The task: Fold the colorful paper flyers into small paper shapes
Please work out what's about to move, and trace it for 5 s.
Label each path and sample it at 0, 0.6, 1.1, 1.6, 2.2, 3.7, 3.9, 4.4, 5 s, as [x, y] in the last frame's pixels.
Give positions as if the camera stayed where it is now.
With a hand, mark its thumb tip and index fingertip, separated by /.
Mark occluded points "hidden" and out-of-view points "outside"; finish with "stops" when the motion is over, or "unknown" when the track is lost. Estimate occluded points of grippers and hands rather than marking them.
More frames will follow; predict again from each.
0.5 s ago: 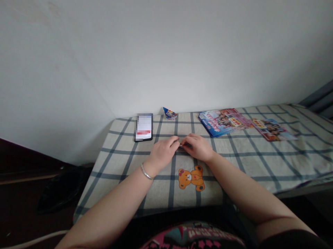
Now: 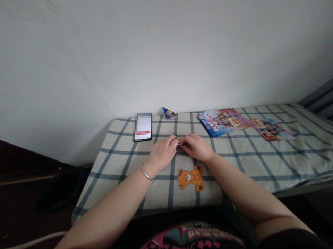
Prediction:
partly folded colorful paper flyer: [180, 146] [180, 146] [179, 148] [179, 149] [179, 149] [177, 139] stops
left hand: [174, 147]/[176, 143] [173, 146]/[174, 144] [173, 146]/[175, 145] [174, 147]/[175, 146] [174, 147]/[175, 146] [167, 140]/[170, 135] [170, 141]/[172, 132] [166, 139]/[171, 132] [168, 141]/[175, 134]
right hand: [183, 146]/[181, 145] [183, 147]/[181, 144] [182, 147]/[181, 145] [182, 147]/[181, 146] [182, 147]/[181, 146] [186, 140]/[186, 137] [185, 142]/[184, 138] [188, 139]/[186, 134] [187, 140]/[187, 138]

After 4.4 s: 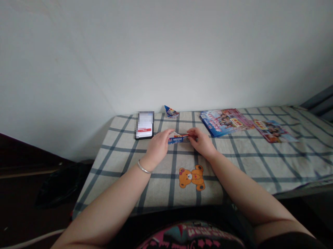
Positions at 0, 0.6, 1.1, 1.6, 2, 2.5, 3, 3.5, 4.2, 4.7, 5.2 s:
left hand: [168, 138]/[173, 131] [170, 140]/[176, 133] [170, 141]/[179, 135] [171, 142]/[180, 139] [170, 142]/[179, 137] [170, 142]/[178, 137] [173, 141]/[176, 136] [170, 140]/[175, 134] [178, 151]/[185, 145] [176, 149]/[182, 148] [175, 150]/[183, 149]
right hand: [190, 138]/[187, 133] [188, 139]/[188, 137] [188, 140]/[187, 139] [187, 140]/[186, 140] [188, 140]/[189, 140] [189, 140]/[188, 136] [187, 139]/[186, 140] [193, 135]/[190, 136] [187, 142]/[186, 141] [190, 143]/[182, 142] [189, 144]/[184, 143]

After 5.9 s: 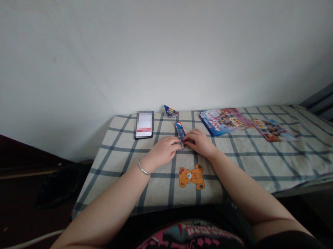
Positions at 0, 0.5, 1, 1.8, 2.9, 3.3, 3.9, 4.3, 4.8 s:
partly folded colorful paper flyer: [182, 136] [181, 136] [182, 135] [182, 135] [183, 135] [182, 135] [178, 144] [177, 145] [178, 143]
left hand: [175, 150]/[182, 150] [176, 149]/[182, 150] [176, 149]/[184, 148] [177, 151]/[183, 150] [180, 153]/[185, 147] [180, 154]/[181, 152] [177, 145]/[174, 131] [172, 141]/[172, 130] [170, 141]/[176, 136]
right hand: [185, 143]/[184, 142] [185, 142]/[185, 142] [185, 142]/[184, 142] [187, 138]/[186, 136] [185, 141]/[186, 128] [188, 138]/[188, 126] [182, 147]/[181, 136] [182, 148]/[180, 137] [185, 141]/[184, 140]

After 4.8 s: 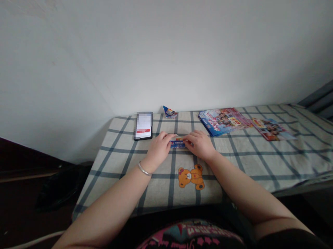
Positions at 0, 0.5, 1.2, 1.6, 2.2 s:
partly folded colorful paper flyer: [177, 143] [178, 142] [174, 139] [173, 138] [169, 140]
left hand: [170, 142]/[176, 136] [174, 144]/[176, 142] [179, 152]/[185, 151] [179, 151]/[183, 150] [178, 152]/[183, 153]
right hand: [184, 142]/[183, 141] [181, 146]/[180, 141] [182, 147]/[179, 145] [181, 152]/[179, 145] [184, 146]/[183, 146]

